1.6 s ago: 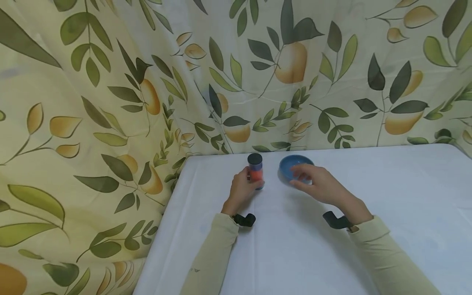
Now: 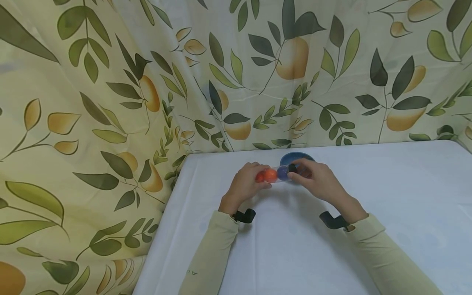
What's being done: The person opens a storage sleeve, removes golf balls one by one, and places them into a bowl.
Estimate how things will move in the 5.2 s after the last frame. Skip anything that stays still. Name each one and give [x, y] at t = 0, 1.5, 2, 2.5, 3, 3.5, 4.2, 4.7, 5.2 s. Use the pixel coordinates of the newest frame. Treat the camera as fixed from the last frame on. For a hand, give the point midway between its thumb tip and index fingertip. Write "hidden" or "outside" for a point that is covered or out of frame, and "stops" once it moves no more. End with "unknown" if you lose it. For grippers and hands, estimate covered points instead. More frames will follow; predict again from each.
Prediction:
clear plastic tube: [275, 175] [268, 172] [263, 169] [263, 169] [263, 169] [264, 171] stops
black round cap: [293, 171] [293, 168] [286, 178] [267, 200] stops
blue golf ball: [282, 173] [277, 170] [273, 166] [273, 166] [273, 168] [275, 170] [278, 173] stops
orange golf ball: [271, 175] [264, 172] [260, 169] [260, 169] [260, 169] [262, 171] [263, 172] stops
orange golf ball: [260, 176] [253, 174] [249, 172] [248, 172] [248, 172] [250, 173] stops
left hand: [279, 178] [274, 175] [270, 172] stops
right hand: [298, 171] [300, 168] [295, 179] [292, 188] [292, 189] [296, 175] stops

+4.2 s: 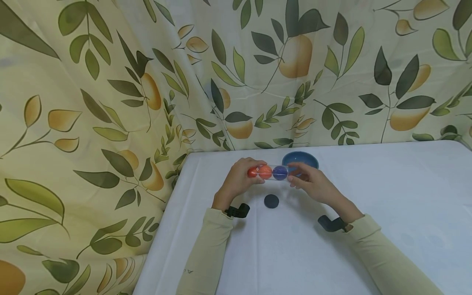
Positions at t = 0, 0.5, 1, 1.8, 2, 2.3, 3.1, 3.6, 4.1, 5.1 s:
blue golf ball: [280, 172] [280, 172] [283, 173] [292, 172] [294, 171] [295, 169] [304, 165] [308, 163] [308, 161] [302, 158]
right hand: [295, 172] [295, 173] [295, 174] [299, 173] [300, 172] [303, 171] [312, 165] [316, 164] [316, 161] [311, 157]

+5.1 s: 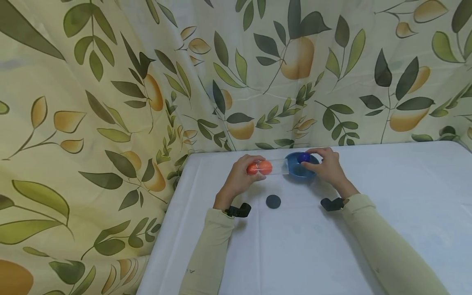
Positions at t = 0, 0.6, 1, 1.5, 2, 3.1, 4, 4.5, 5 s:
blue golf ball: [304, 159] [302, 160] [302, 161] [298, 171] stops
orange golf ball: [265, 167] [265, 168] [265, 167] [265, 168] [265, 168] [267, 171] [287, 170] [290, 170] [295, 168]
orange golf ball: [252, 169] [252, 169] [252, 169] [252, 169] [252, 169] [255, 170] [272, 169] stops
right hand: [312, 158] [311, 159] [311, 160] [312, 159] [318, 156] [297, 171] [297, 171] [298, 171] [302, 169]

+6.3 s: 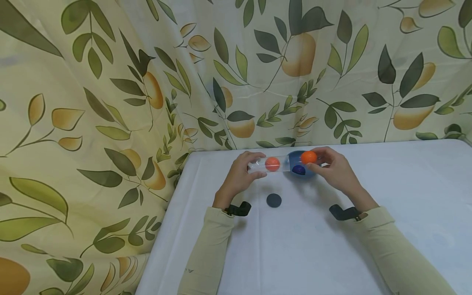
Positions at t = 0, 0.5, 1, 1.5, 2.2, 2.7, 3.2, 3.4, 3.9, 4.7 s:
orange golf ball: [309, 158] [314, 156] [316, 155] [319, 156] [317, 157] [309, 152] [302, 154] [300, 154] [298, 156] [297, 161]
orange golf ball: [272, 164] [253, 166] stops
right hand: [316, 158] [321, 154] [324, 154] [326, 155] [325, 156] [317, 151] [310, 153] stops

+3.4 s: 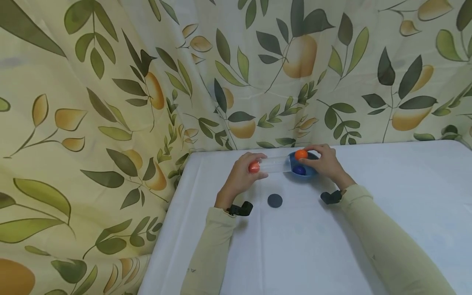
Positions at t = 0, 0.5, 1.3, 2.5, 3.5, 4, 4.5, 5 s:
orange golf ball: [254, 167] [254, 167] [254, 167] [256, 169] [268, 170] [283, 170] [292, 171] [296, 170]
right hand: [309, 155] [307, 156] [310, 155] [304, 171] stops

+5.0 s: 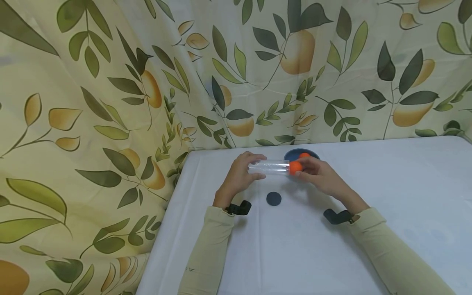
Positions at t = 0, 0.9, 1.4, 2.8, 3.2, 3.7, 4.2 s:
orange golf ball: [295, 168] [309, 160] [314, 156] [311, 157] [305, 156] [300, 156] [297, 158]
right hand: [302, 169] [316, 160] [320, 157] [319, 157] [314, 154] [308, 155] [307, 158]

